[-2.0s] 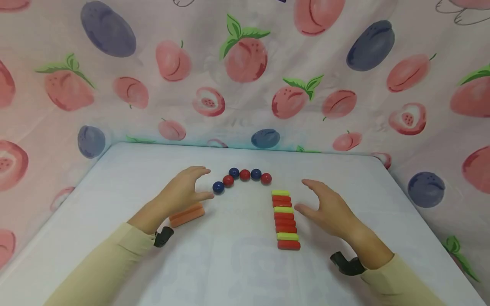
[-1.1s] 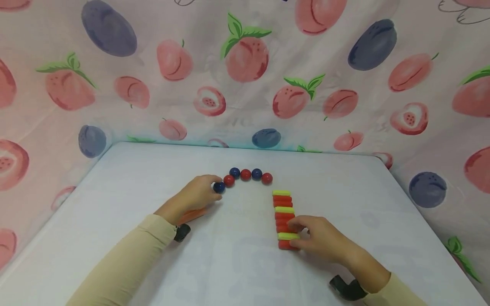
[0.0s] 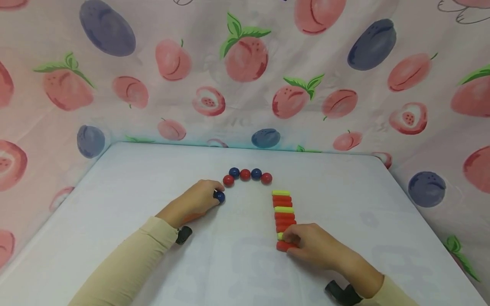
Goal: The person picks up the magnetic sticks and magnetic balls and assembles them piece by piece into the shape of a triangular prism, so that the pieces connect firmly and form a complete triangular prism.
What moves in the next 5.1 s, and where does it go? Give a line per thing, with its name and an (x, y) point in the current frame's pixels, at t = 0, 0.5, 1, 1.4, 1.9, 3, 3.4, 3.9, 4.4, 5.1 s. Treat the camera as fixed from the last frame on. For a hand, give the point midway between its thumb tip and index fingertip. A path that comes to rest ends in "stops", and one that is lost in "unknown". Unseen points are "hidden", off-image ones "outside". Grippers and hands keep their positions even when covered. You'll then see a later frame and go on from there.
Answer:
blue magnetic ball: (220, 196) (222, 200) (223, 202) (227, 204) (235, 209) (234, 211) (232, 213) (230, 214) (229, 212) (224, 209)
red magnetic stick: (286, 247) (284, 249) (271, 225) (263, 211) (256, 209) (250, 211) (247, 212) (245, 213) (241, 215) (235, 208)
left hand: (223, 196) (225, 200) (227, 200) (233, 205) (241, 210) (240, 213) (238, 216) (236, 218) (239, 214) (232, 210)
right hand: (284, 248) (281, 250) (269, 226) (261, 211) (254, 210) (255, 211) (253, 212) (251, 212) (252, 205) (267, 179)

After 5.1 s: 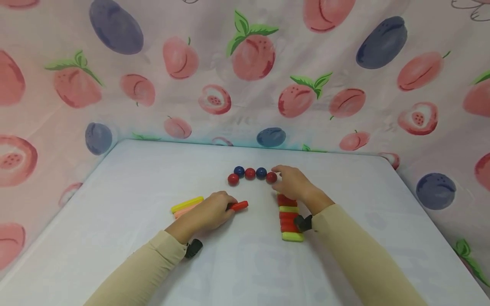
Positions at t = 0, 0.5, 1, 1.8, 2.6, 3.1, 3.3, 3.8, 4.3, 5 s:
blue magnetic ball: (229, 207) (229, 207) (229, 207) (229, 207) (229, 207) (229, 207) (225, 212) (216, 226) stops
red magnetic stick: (240, 207) (239, 206) (239, 206) (239, 207) (239, 206) (239, 207) (239, 208) (231, 212) (228, 216) (228, 216)
red magnetic ball: (271, 178) (272, 182) (269, 188) (262, 195) (253, 200) (252, 201) (250, 203) (243, 204) stops
left hand: (237, 209) (237, 209) (237, 209) (237, 210) (237, 210) (238, 212) (239, 212) (233, 215) (239, 205) (246, 205)
right hand: (272, 178) (273, 179) (268, 187) (261, 195) (253, 200) (252, 201) (251, 202) (269, 197) (289, 197) (291, 186)

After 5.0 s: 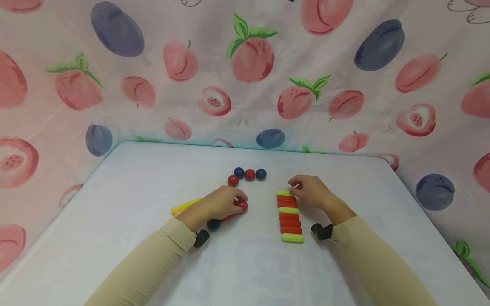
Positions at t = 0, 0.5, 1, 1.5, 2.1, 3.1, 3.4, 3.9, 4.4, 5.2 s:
blue magnetic ball: (214, 224) (212, 224) (216, 230) (215, 229) (215, 229) (215, 234) (215, 235) (219, 238) stops
red magnetic ball: (242, 206) (240, 205) (237, 206) (238, 206) (238, 206) (236, 207) (235, 207) (235, 206) (233, 205) (231, 205)
lime green magnetic stick: (285, 193) (284, 193) (282, 192) (268, 196) (254, 203) (250, 204) (249, 204) stops
right hand: (291, 187) (288, 189) (286, 190) (272, 194) (257, 201) (255, 202) (254, 201) (254, 201) (253, 201) (262, 182)

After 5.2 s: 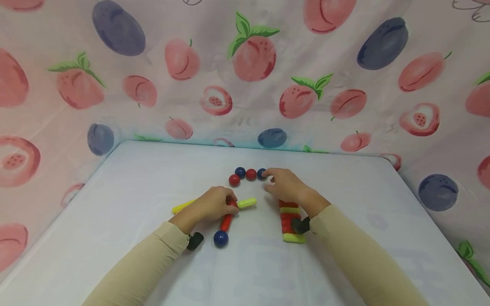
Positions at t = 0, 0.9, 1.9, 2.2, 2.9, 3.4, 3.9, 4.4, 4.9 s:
blue magnetic ball: (220, 239) (221, 238) (221, 239) (222, 239) (224, 239) (235, 240) (240, 238) (250, 237) (250, 236)
red magnetic stick: (227, 223) (227, 222) (228, 223) (228, 223) (229, 222) (233, 222) (235, 220) (239, 221) (240, 222)
blue magnetic ball: (262, 174) (268, 184) (266, 198) (265, 200) (263, 201) stops
right hand: (264, 182) (265, 184) (264, 197) (264, 198) (261, 199) (260, 199) (260, 199) (261, 199) (284, 207)

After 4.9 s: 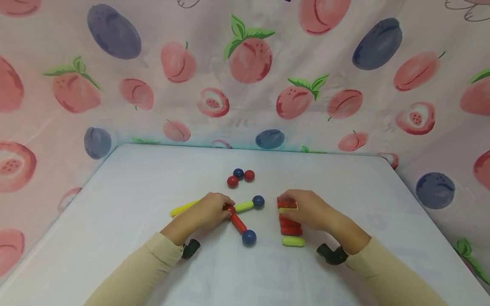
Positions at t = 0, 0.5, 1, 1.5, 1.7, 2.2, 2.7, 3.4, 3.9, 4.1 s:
lime green magnetic stick: (293, 241) (292, 242) (291, 242) (286, 244) (285, 243) (281, 245) (279, 245) (274, 243) (272, 239) (271, 228)
right hand: (282, 208) (293, 241) (292, 246) (287, 247) (286, 247) (281, 248) (279, 248) (274, 244) (272, 241) (270, 230)

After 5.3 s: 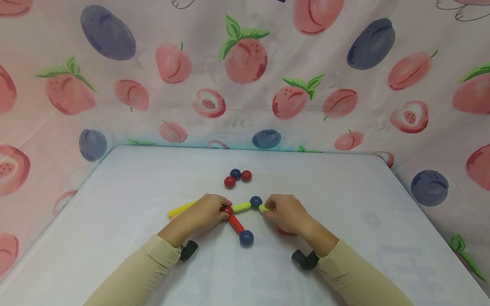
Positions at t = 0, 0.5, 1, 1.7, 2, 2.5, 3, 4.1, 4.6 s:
blue magnetic ball: (256, 202) (256, 202) (256, 202) (257, 205) (257, 205) (257, 206) (257, 206) (260, 212) (263, 212)
lime green magnetic stick: (265, 209) (264, 212) (265, 215) (266, 220) (266, 219) (256, 222) (254, 221) (251, 224) (252, 224)
right hand: (265, 211) (265, 211) (261, 203) (257, 203) (257, 203) (256, 205) (256, 206) (260, 212) (260, 213)

